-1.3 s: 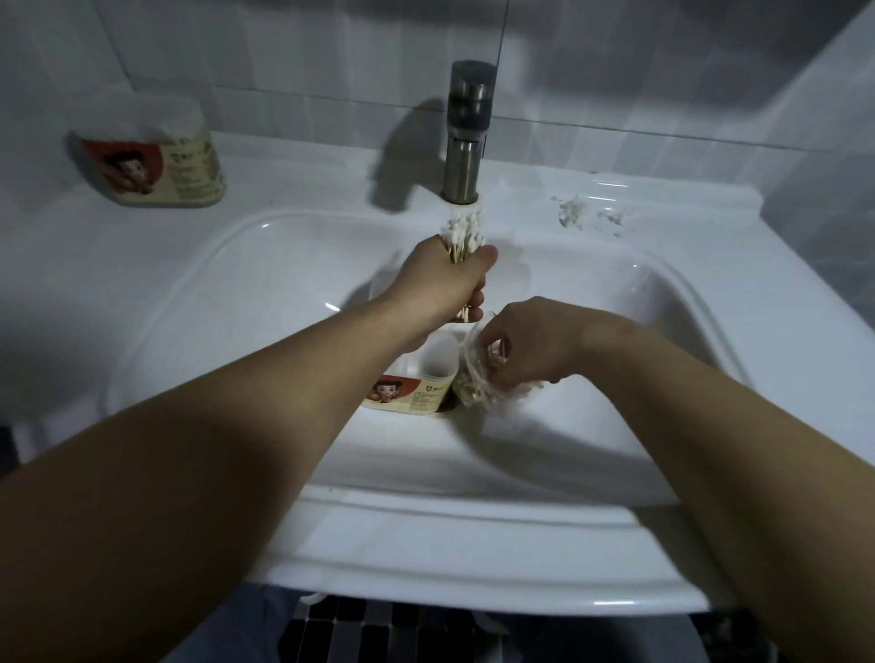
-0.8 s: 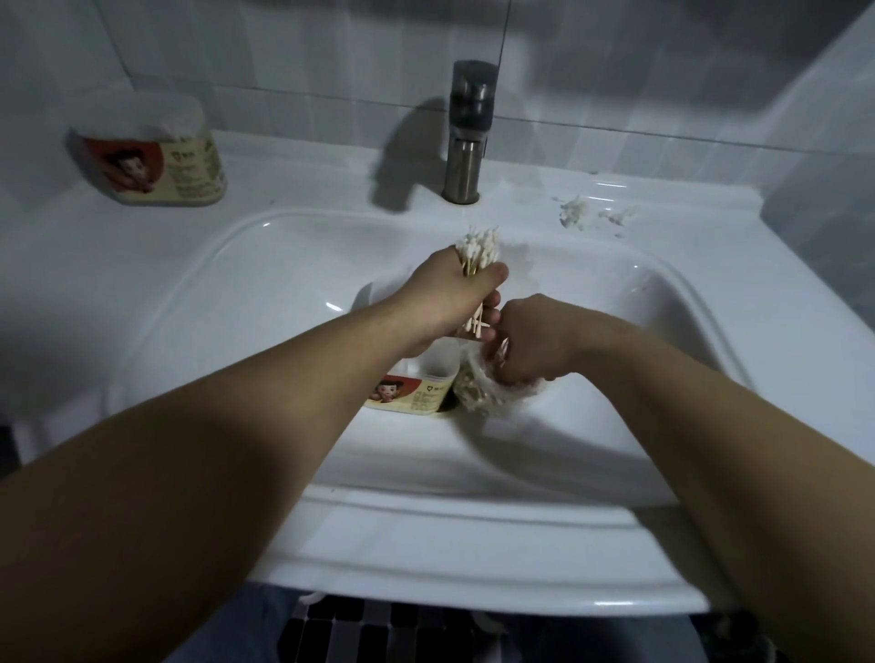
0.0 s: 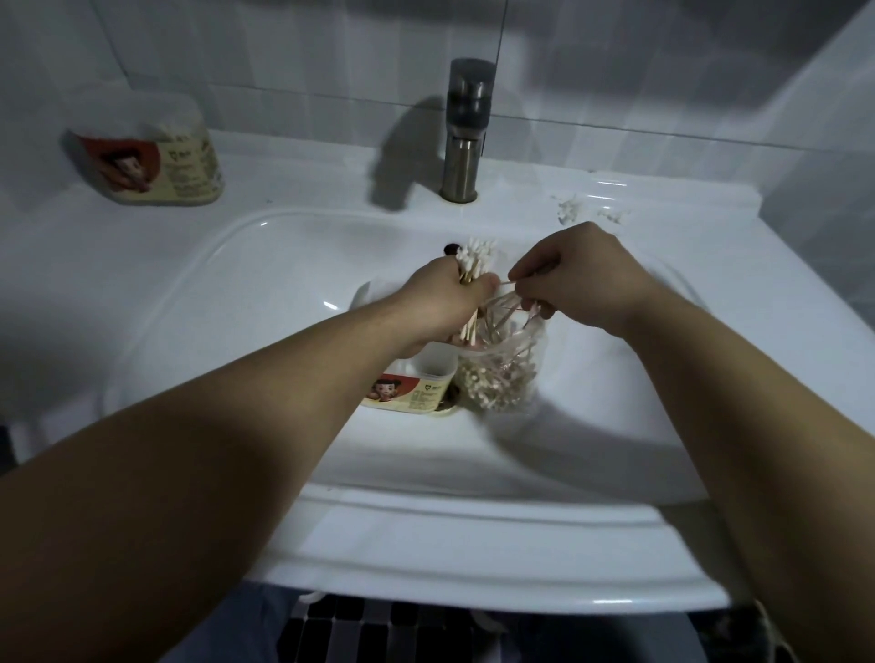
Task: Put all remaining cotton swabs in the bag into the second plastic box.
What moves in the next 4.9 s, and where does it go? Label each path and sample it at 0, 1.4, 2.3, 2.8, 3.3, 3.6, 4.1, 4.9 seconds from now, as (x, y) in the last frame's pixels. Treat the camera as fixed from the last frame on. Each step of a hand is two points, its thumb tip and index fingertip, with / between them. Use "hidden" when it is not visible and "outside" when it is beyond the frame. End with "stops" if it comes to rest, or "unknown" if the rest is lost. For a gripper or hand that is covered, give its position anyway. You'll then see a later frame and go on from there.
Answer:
large bundle of cotton swabs: (474, 278) (474, 254) (478, 272) (479, 272) (480, 275) (472, 272) (474, 276) (466, 292)
left hand: (493, 274)/(490, 290) (506, 262)/(502, 272) (503, 281)/(500, 287) (507, 283)/(504, 291) (502, 282)/(511, 286) (505, 269)/(512, 272) (502, 286)/(515, 285) (497, 289)/(507, 290)
right hand: (527, 287)/(515, 283) (516, 270)/(516, 262) (510, 266)/(504, 275) (513, 241)/(506, 224) (466, 284)/(484, 215) (463, 347)/(488, 213) (458, 341)/(463, 233) (446, 344)/(447, 245)

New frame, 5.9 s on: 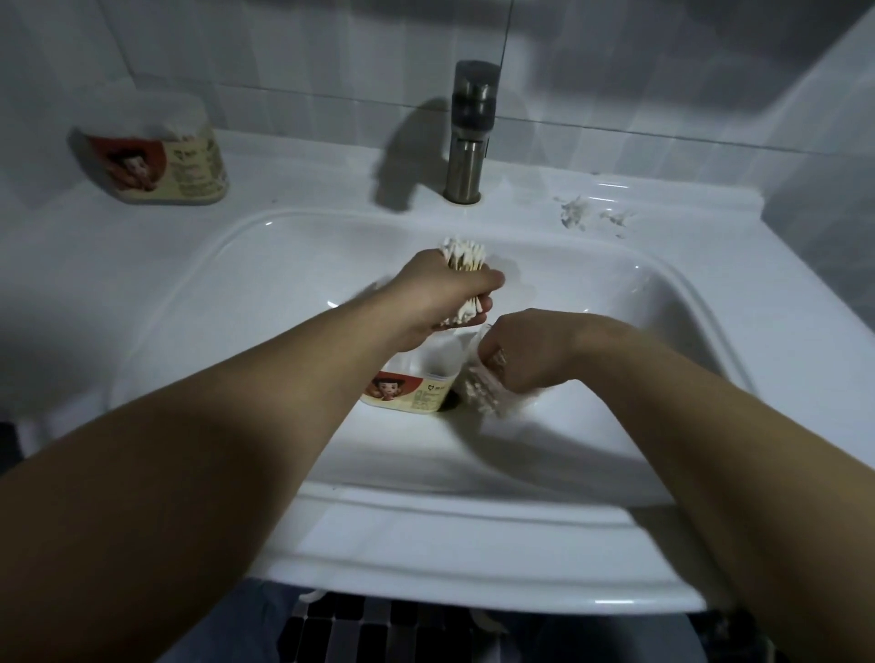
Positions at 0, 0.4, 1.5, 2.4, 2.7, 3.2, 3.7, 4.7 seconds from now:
large bundle of cotton swabs: (465, 278) (468, 281) (466, 286) (474, 271) (468, 270) (472, 278) (465, 271) (462, 260)
clear plastic swab bag: (494, 381) (497, 387) (501, 358) stops
small bunch of cotton swabs: hidden hidden hidden (515, 294) (524, 276) (527, 261) (535, 247) (531, 266)
left hand: (498, 284)/(490, 283) (500, 292)/(494, 291) (466, 315)/(466, 308) (492, 290)/(489, 292) (497, 282)/(495, 280) (512, 290)/(515, 291) (503, 272)/(504, 275) (503, 255)/(505, 259)
right hand: (505, 370)/(501, 382) (510, 360)/(505, 376) (509, 313)/(511, 322) (518, 314)/(529, 323) (517, 293)/(525, 302) (516, 280)/(514, 275) (516, 261)/(518, 250) (517, 252)/(521, 240)

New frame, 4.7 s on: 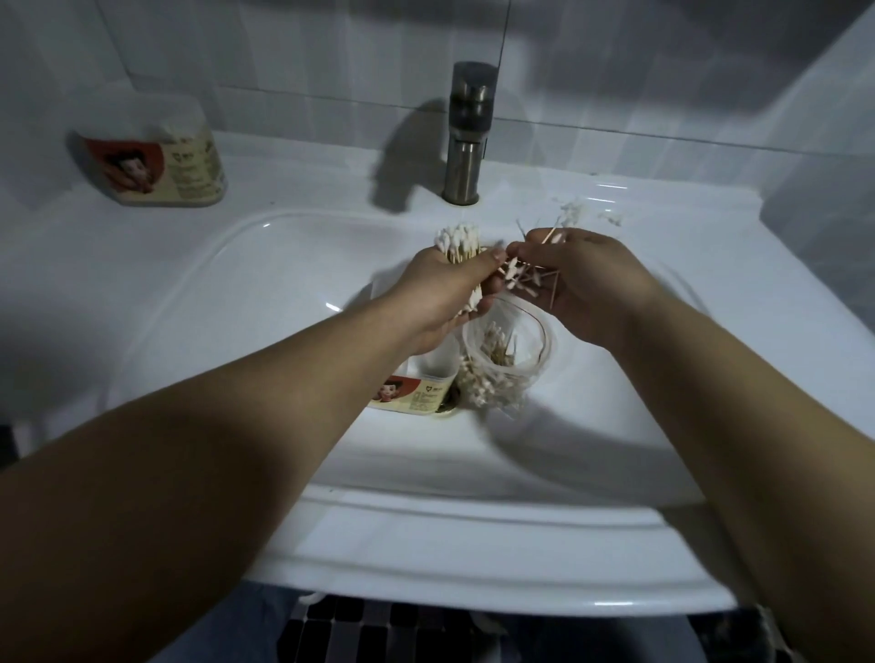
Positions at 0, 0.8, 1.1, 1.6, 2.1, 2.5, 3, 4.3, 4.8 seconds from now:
large bundle of cotton swabs: (461, 261) (458, 248) (446, 250) (468, 255) (443, 229) (460, 263) (450, 260) (464, 259) (468, 266)
small bunch of cotton swabs: (529, 267) (542, 267) (525, 277) (529, 277) (524, 280) (512, 283) (501, 279) (502, 274) hidden
left hand: (501, 256)/(503, 260) (492, 247)/(497, 258) (476, 237)/(485, 247) (515, 257)/(503, 265) (467, 221)/(473, 236) (498, 252)/(488, 266) (493, 241)/(482, 260) (493, 253)/(493, 261) (492, 271)/(501, 272)
right hand: (515, 252)/(519, 241) (545, 249)/(545, 239) (511, 274)/(512, 262) (513, 267)/(503, 261) (508, 272)/(510, 254) (495, 278)/(496, 244) (488, 280)/(486, 241) (496, 313)/(475, 257) (465, 324)/(483, 203)

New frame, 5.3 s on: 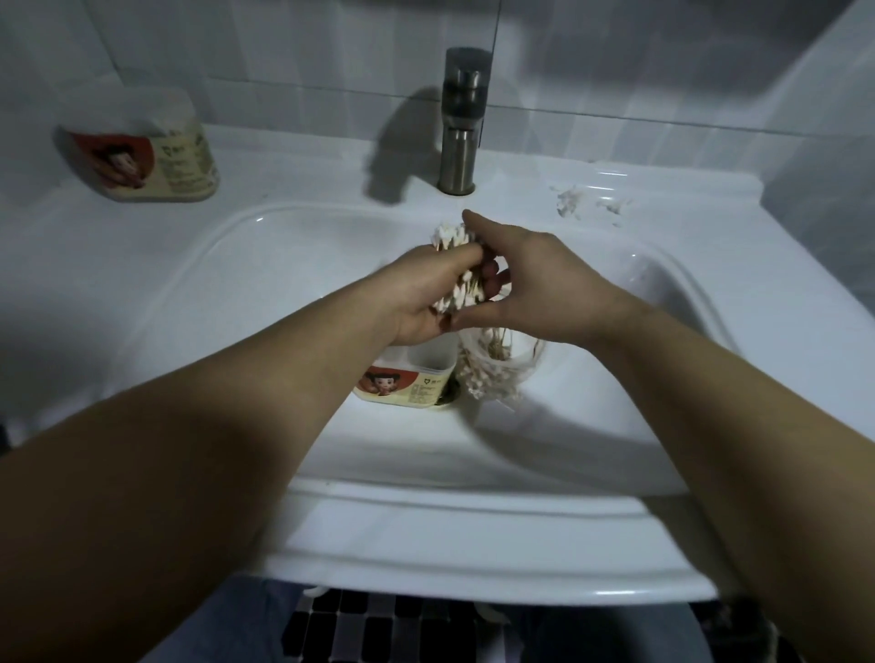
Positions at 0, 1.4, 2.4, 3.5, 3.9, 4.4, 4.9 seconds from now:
large bundle of cotton swabs: (457, 268) (462, 273) (480, 277) (470, 264) (466, 265) (463, 261) (467, 274)
left hand: (491, 260)/(498, 263) (496, 280)/(491, 287) (508, 296)/(508, 286) (510, 269)/(507, 267) (499, 270)/(501, 268) (495, 264)/(502, 266) (498, 283)/(500, 284)
right hand: (454, 319)/(463, 212) (496, 340)/(505, 352) (520, 268)/(512, 262) (518, 255)/(507, 256) (510, 242)/(500, 256) (515, 228)/(508, 233) (516, 221)/(495, 218)

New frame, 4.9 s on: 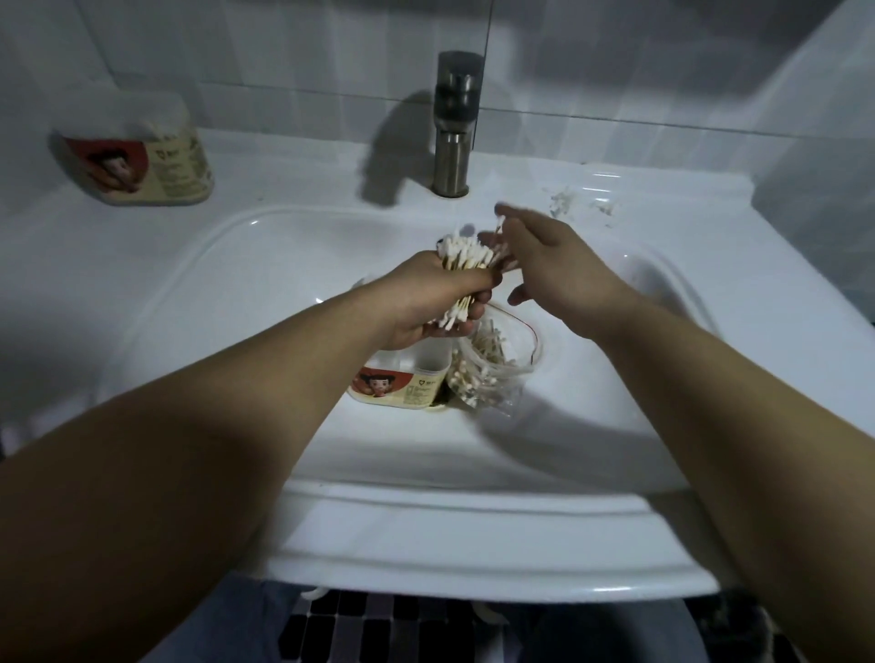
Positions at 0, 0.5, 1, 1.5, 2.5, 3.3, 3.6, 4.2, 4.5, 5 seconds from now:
large bundle of cotton swabs: (461, 275) (464, 277) (466, 280) (477, 293) (458, 272) (431, 327) (438, 340) (435, 359) stops
clear plastic swab bag: (492, 360) (492, 360) (492, 360) (492, 360) (492, 360) (492, 360) (492, 360) (492, 360) (490, 364) (478, 375)
left hand: (492, 283)/(494, 285) (497, 294)/(500, 289) (502, 296)/(506, 295) (512, 335)/(504, 297) (418, 202)/(473, 223) (387, 309)/(364, 275) (357, 329)/(368, 311) (375, 300)/(369, 260) (416, 280)/(429, 255) (453, 317)/(476, 303)
right hand: (509, 222)/(489, 219) (494, 225)/(473, 246) (494, 222)/(481, 279) (473, 251)/(475, 276) (481, 219)/(470, 254) (425, 288)/(442, 302) (423, 302)/(439, 311) (450, 275)/(473, 309) (502, 332)/(495, 344) (488, 364)/(483, 367)

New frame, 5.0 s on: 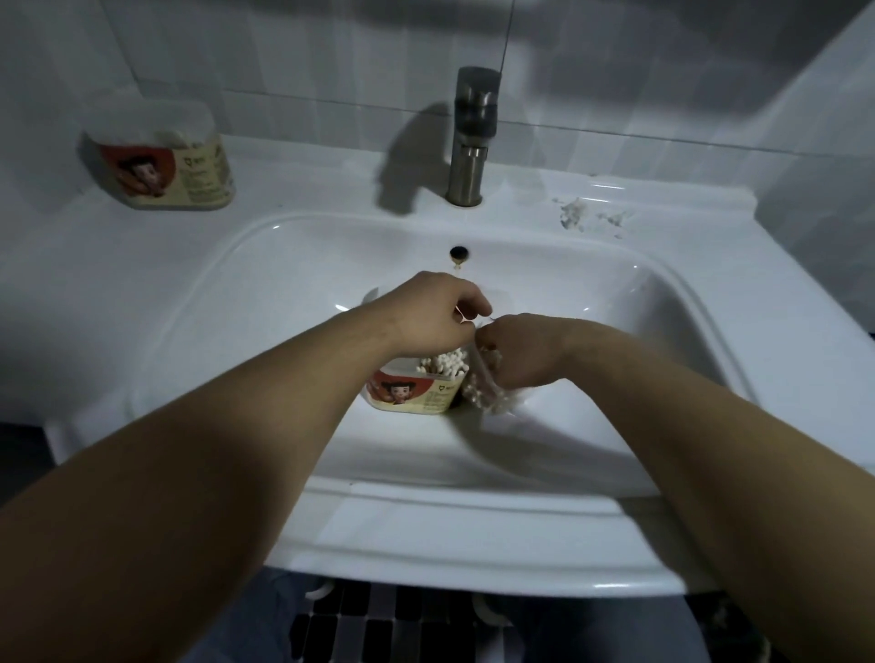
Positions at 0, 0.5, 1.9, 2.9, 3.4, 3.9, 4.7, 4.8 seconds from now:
clear plastic swab bag: (492, 380) (496, 383) (503, 373) (503, 362) (504, 360) (511, 363) stops
small bunch of cotton swabs: hidden hidden hidden (501, 329) (497, 304) (496, 296) (489, 296) (490, 291)
left hand: (467, 323)/(489, 310) (471, 336)/(483, 327) (471, 331)/(485, 330) (480, 320)/(492, 311) (499, 325)/(505, 280) (509, 310)/(515, 292) (484, 315)/(501, 322) (480, 311)/(498, 318)
right hand: (500, 370)/(495, 372) (498, 354)/(501, 371) (496, 356)/(507, 364) (511, 317)/(500, 316) (522, 296)/(511, 293) (513, 288)/(505, 281) (501, 289)/(496, 283) (504, 284)/(501, 280)

